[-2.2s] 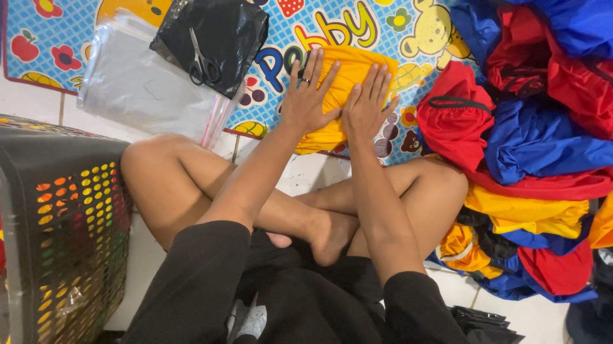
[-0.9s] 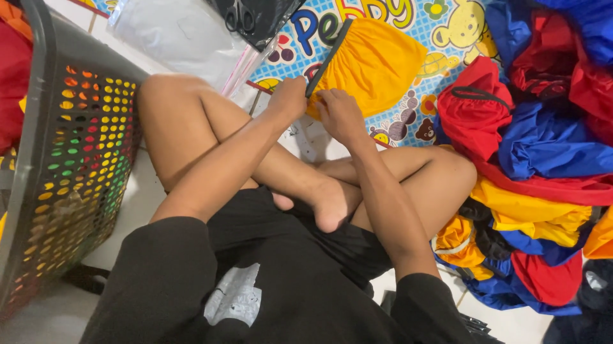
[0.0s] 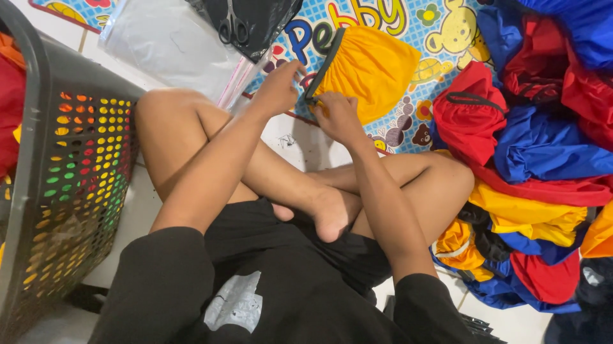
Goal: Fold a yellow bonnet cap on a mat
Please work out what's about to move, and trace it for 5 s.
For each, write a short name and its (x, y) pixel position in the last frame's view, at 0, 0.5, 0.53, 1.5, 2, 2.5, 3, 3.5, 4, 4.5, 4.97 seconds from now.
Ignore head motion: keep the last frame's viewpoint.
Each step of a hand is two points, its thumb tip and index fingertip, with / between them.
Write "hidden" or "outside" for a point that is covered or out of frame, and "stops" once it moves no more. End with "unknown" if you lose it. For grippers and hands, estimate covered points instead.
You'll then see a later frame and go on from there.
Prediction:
yellow bonnet cap with black band: (366, 73) (366, 75) (366, 76) (361, 73) (361, 74) (365, 79) (360, 83) (361, 91) (368, 88) (370, 86) (362, 88)
left hand: (293, 91)/(309, 85) (315, 98)/(316, 95) (317, 98)/(316, 95) (321, 82)/(314, 87) (325, 83)/(314, 97) (324, 82)/(315, 82) (322, 90)/(322, 91) (323, 94)/(323, 84) (349, 92)/(344, 60) (348, 89)/(347, 60) (338, 89)/(341, 62)
right hand: (316, 109)/(315, 106) (315, 113)/(327, 97) (313, 116)/(328, 89) (353, 115)/(356, 104) (348, 96)/(357, 111) (347, 97)/(358, 115) (343, 98)/(355, 118) (346, 99)/(354, 121) (350, 98)/(361, 120) (347, 78)/(361, 56) (349, 85)/(361, 61)

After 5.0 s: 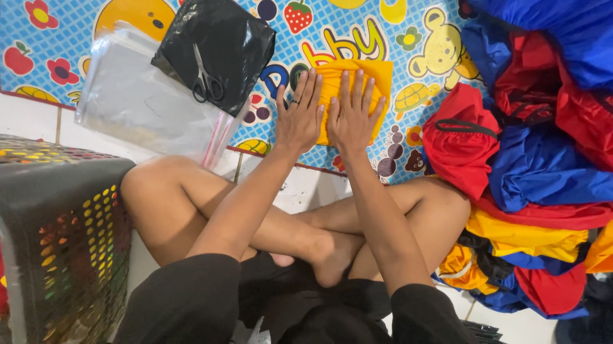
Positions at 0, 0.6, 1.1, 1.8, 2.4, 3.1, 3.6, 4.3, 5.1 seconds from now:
yellow bonnet cap with black band: (349, 99) (345, 92) (352, 94) (350, 90) (338, 88) (334, 118) (337, 109) (338, 115) (337, 109)
left hand: (322, 104)/(322, 75) (327, 97)/(321, 66) (324, 81)/(323, 57) (291, 116)/(310, 106) (290, 119)/(304, 103) (300, 114)/(287, 121) (302, 103)/(282, 103) (319, 125)/(323, 96) (294, 112)/(297, 81)
right hand: (334, 97)/(344, 71) (341, 101)/(340, 91) (311, 139)/(313, 108) (320, 133)/(313, 111) (328, 91)/(312, 87) (319, 86)/(314, 85) (307, 88)/(321, 96) (359, 78)/(356, 88) (319, 108)/(320, 81)

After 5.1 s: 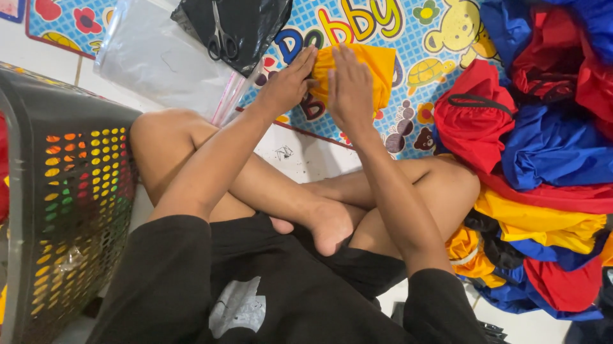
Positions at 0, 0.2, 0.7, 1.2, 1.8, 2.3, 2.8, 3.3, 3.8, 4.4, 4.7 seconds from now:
yellow bonnet cap with black band: (352, 76) (352, 76) (351, 77) (347, 40) (342, 41) (338, 18) (345, 55) (324, 65) (317, 81) (341, 122) (339, 118)
left hand: (310, 80)/(316, 49) (313, 81)/(315, 52) (316, 66)/(301, 60) (310, 68)/(306, 64) (305, 57)/(302, 60) (342, 58)/(331, 70) (320, 90)/(326, 91) (330, 86)/(328, 67) (329, 81)/(319, 95) (336, 110)/(336, 66) (335, 107)/(339, 67)
right hand: (335, 71)/(338, 47) (315, 74)/(318, 46) (316, 79)/(314, 54) (320, 70)/(320, 47) (318, 93)/(326, 75) (328, 82)/(324, 64) (334, 91)/(336, 70) (333, 95)/(336, 79) (330, 104)/(335, 87) (339, 98)/(347, 91) (341, 99)/(343, 88)

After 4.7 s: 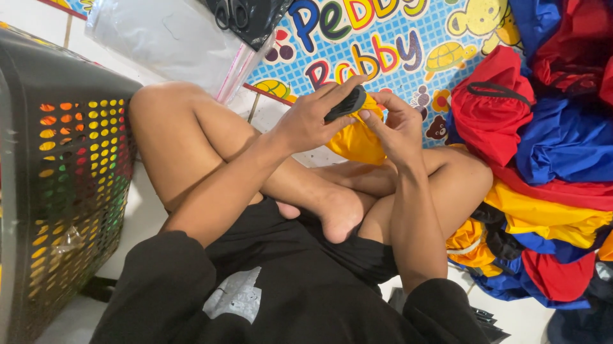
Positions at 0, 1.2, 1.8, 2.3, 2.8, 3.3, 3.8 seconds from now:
yellow bonnet cap with black band: (356, 130) (317, 86) (328, 91) (338, 91) (335, 95) (338, 89) (345, 75)
left hand: (354, 120)/(363, 78) (356, 116)/(359, 85) (352, 101)/(348, 95) (355, 96)/(356, 84) (355, 105)/(352, 93) (352, 100)/(351, 89) (352, 100)/(348, 91)
right hand: (359, 110)/(362, 97) (358, 111)/(357, 91) (348, 111)/(356, 97) (363, 99)/(385, 83) (372, 93)/(366, 88) (377, 96)/(372, 87) (362, 101)/(367, 95)

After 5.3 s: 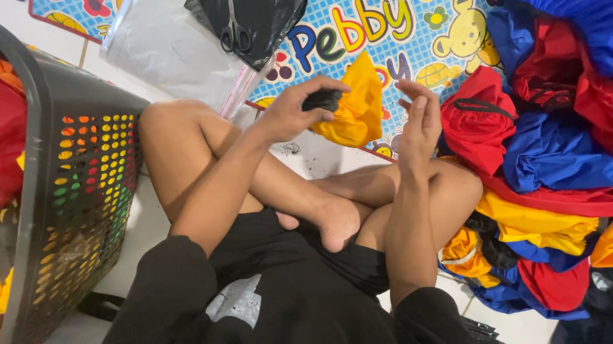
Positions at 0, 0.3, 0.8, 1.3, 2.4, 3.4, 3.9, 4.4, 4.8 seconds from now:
yellow bonnet cap with black band: (351, 105) (350, 124) (332, 86) (335, 101) (388, 98) (359, 77) (353, 91) (355, 97) (353, 99)
left hand: (337, 116)/(345, 88) (311, 115)/(323, 90) (303, 62)/(304, 55) (313, 66)/(312, 64) (344, 59)/(345, 46) (326, 41)/(326, 45) (338, 62)/(333, 64) (328, 75)/(311, 66) (328, 84)/(307, 73)
right hand: (405, 101)/(401, 84) (386, 106)/(367, 96) (361, 86)/(363, 84) (352, 92)/(362, 113) (461, 97)/(451, 112) (402, 123)/(402, 114) (372, 68)/(376, 89) (327, 94)/(336, 69) (325, 94)/(331, 68)

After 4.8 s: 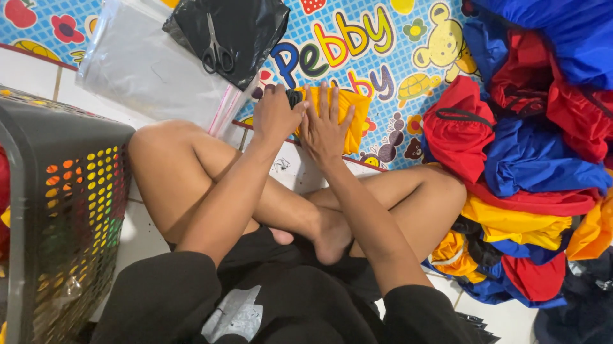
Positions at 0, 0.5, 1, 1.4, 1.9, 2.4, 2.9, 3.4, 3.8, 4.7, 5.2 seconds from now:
yellow bonnet cap with black band: (331, 118) (333, 110) (326, 113) (333, 113) (331, 107) (331, 104) (334, 104) (326, 109) (319, 112) (327, 115) (328, 101)
left hand: (306, 105)/(284, 93) (310, 95)/(297, 70) (326, 118)/(317, 81) (332, 130)/(319, 80) (331, 130)/(315, 76) (329, 125)/(312, 73) (332, 124)/(316, 72) (330, 129)/(315, 79) (310, 102)/(305, 72) (307, 102)/(306, 75) (294, 100)/(291, 95)
right hand: (303, 113)/(308, 87) (301, 110)/(307, 81) (340, 99)/(349, 76) (358, 93)/(366, 72) (366, 77)/(365, 86) (371, 66)/(366, 80) (369, 100)/(378, 99) (330, 100)/(341, 75) (323, 105)/(333, 77) (311, 106)/(315, 81) (306, 103)/(303, 76)

